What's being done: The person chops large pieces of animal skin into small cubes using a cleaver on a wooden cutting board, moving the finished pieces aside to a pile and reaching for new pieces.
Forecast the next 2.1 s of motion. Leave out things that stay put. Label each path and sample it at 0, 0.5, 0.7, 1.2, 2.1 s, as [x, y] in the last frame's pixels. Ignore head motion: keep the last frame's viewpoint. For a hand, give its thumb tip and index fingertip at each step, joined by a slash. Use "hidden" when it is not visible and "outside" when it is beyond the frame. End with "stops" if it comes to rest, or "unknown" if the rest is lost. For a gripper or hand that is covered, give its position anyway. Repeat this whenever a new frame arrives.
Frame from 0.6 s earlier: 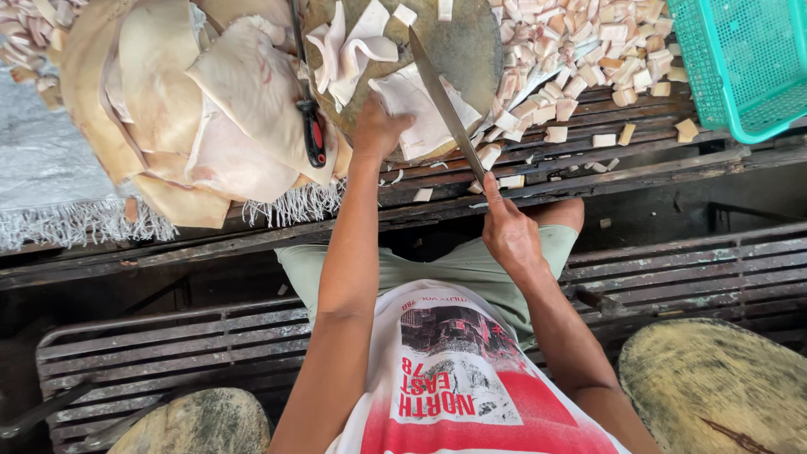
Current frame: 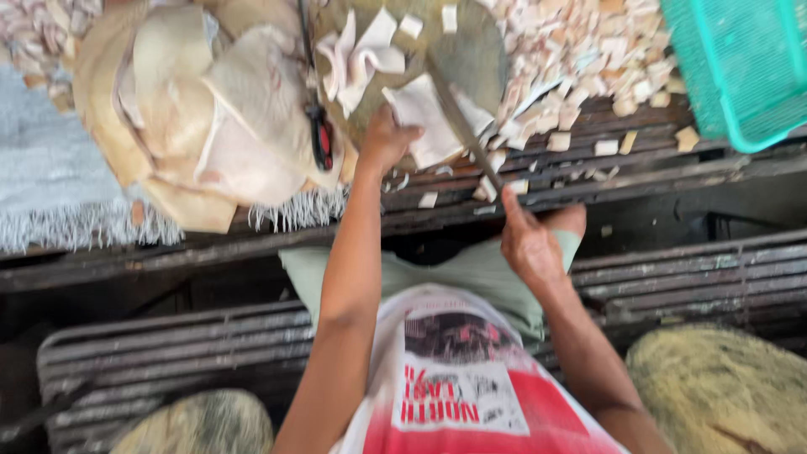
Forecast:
steel cleaver: [462, 121] [443, 102] [497, 71] [480, 97] [674, 91]
flat pale piece of animal skin: [426, 121] [425, 131] [427, 130] [428, 140] [444, 101]
left hand: [420, 126]/[404, 109] [424, 137]/[414, 123] [425, 136]/[414, 125] [428, 143]/[422, 114] [428, 127]/[407, 109]
right hand: [508, 225]/[508, 185] [494, 201]/[490, 163] [531, 192]/[544, 158] [514, 200]/[520, 158] [567, 211]/[592, 187]

